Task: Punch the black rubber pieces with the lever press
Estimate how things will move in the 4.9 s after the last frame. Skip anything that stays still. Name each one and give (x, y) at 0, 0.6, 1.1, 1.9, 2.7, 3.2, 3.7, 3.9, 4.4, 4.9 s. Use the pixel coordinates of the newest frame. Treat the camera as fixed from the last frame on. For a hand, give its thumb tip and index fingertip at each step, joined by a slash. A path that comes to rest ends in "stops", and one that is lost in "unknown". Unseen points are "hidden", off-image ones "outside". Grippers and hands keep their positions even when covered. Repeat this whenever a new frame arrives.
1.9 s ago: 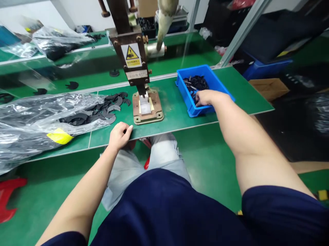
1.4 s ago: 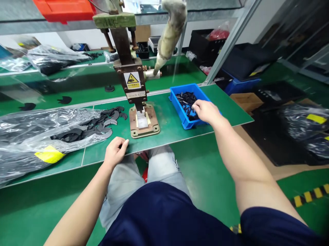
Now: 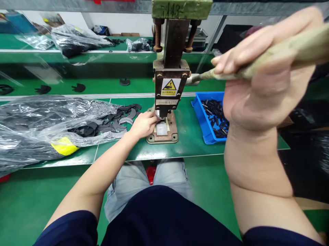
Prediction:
tape-wrapped press lever: (262, 60) (201, 116) (200, 114) stops
curved black rubber piece: hidden hidden (125, 118) (151, 118) (159, 121) stops
left hand: (156, 122)/(158, 122) (157, 122)/(160, 123) (125, 122)/(126, 114) (154, 118)/(147, 115) (162, 120)/(156, 118) (138, 109)/(137, 109) (137, 117)/(142, 112) (139, 112)/(140, 111) (134, 114)/(135, 106) (151, 119)/(145, 121)

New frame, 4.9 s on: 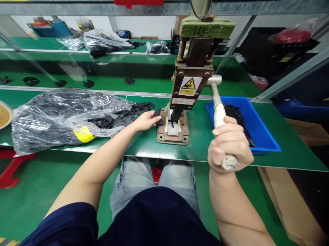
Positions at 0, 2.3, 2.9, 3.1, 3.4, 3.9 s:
tape-wrapped press lever: (220, 115) (291, 58) stops
curved black rubber piece: (173, 122) (161, 137) (158, 135) (156, 134) (160, 136) (154, 108)
curved black rubber piece: (157, 115) (156, 133) (155, 132) (157, 136) (162, 138) (154, 110)
left hand: (164, 119)/(158, 120) (162, 135)/(154, 137) (161, 128)/(154, 130) (161, 129)/(155, 125) (163, 130)/(157, 131) (153, 103)/(149, 107)
right hand: (213, 148)/(214, 151) (160, 137)/(163, 135) (165, 137)/(164, 133) (166, 137)/(164, 133) (167, 138)/(165, 133) (193, 148)/(193, 139)

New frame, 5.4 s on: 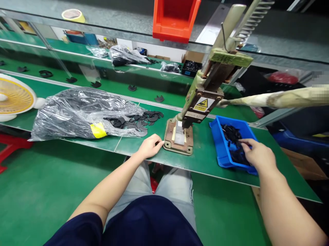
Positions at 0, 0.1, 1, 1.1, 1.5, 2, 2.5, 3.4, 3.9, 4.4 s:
tape-wrapped press lever: (278, 100) (278, 100) (278, 100) (278, 100) (278, 100) (278, 100) (288, 120) (228, 134) stops
small black clip: (239, 141) (248, 140) (173, 150) (173, 150) (171, 154) (174, 137) (180, 132) hidden hidden hidden
curved black rubber piece: hidden hidden hidden hidden hidden hidden hidden (158, 116) (175, 124) (181, 132)
left hand: (164, 142)/(160, 146) (163, 141)/(160, 145) (172, 151)/(173, 148) (171, 152)/(172, 149) (171, 157)/(173, 152) (171, 138)/(172, 137) (176, 133)/(179, 133) (155, 120)/(153, 118) (170, 125)/(170, 124) (182, 130)/(175, 129)
right hand: (244, 143)/(245, 142) (247, 139)/(247, 137) (177, 152)/(174, 147) (176, 154)/(174, 149) (177, 157)/(174, 151) (224, 137)/(227, 129) (309, 118)/(277, 120) (221, 158)/(221, 162) stops

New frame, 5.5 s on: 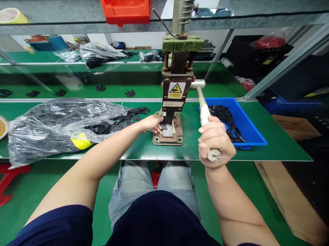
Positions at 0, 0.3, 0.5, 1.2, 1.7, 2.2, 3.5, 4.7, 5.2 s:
tape-wrapped press lever: (205, 115) (205, 115) (204, 113) (205, 114) (205, 115) (205, 115) (203, 115) (247, 64) (247, 64)
curved black rubber piece: (163, 124) (166, 123) (166, 123) (166, 123) (166, 123) (166, 123) (166, 123) (160, 138) (155, 137)
curved black rubber piece: hidden hidden (145, 109) (146, 106) (144, 101) (152, 121) (160, 121) (153, 135) (151, 136)
left hand: (169, 119)/(163, 122) (152, 112)/(152, 112) (142, 108)/(144, 104) (145, 110)/(146, 106) (145, 102)/(146, 101) (153, 124)/(150, 123) (165, 121)/(157, 122) (159, 135)/(151, 139) (159, 133)/(149, 137)

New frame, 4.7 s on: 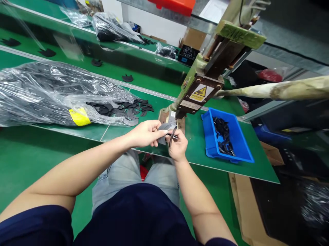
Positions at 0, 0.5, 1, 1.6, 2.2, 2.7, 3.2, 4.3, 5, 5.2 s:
tape-wrapped press lever: (278, 90) (278, 90) (278, 90) (278, 90) (278, 90) (278, 90) (278, 90) (278, 90) (278, 90) (305, 93)
small black clip: (174, 137) (173, 136) (171, 138) (160, 120) hidden hidden hidden hidden hidden hidden
curved black rubber piece: (172, 135) (166, 132) (166, 134) (154, 120) (154, 84) stops
curved black rubber piece: (165, 131) (160, 131) (163, 138) (153, 122) hidden hidden hidden hidden hidden hidden
small black clip: hidden hidden hidden hidden hidden hidden (224, 139) (166, 148) (171, 122) (173, 121)
left hand: (171, 132)/(160, 133) (169, 130)/(157, 131) (167, 134)/(158, 137) (160, 116)/(152, 120) (160, 85)/(157, 88) (153, 127)/(148, 135) (151, 129)/(147, 136) (168, 151)/(171, 147) (170, 122)/(169, 122) (171, 122)/(172, 123)

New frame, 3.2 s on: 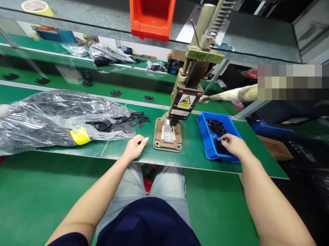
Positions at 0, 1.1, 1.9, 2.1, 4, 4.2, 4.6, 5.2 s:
tape-wrapped press lever: (254, 93) (254, 93) (254, 93) (256, 96) hidden hidden (210, 127) (211, 127)
small black clip: (221, 140) (164, 156) (167, 130) (169, 129) hidden hidden hidden hidden
curved black rubber piece: hidden hidden hidden hidden (151, 120) (149, 117) (160, 122) (165, 130)
left hand: (148, 139)/(145, 146) (166, 159)/(167, 155) (165, 131)/(165, 130) (166, 130)/(168, 131) (148, 122)/(150, 122) (151, 117)/(151, 122) (164, 124)/(160, 123) (171, 127)/(165, 126)
right hand: (222, 141)/(222, 140) (170, 159)/(168, 155) (253, 123)/(247, 102) outside/(273, 64) unknown

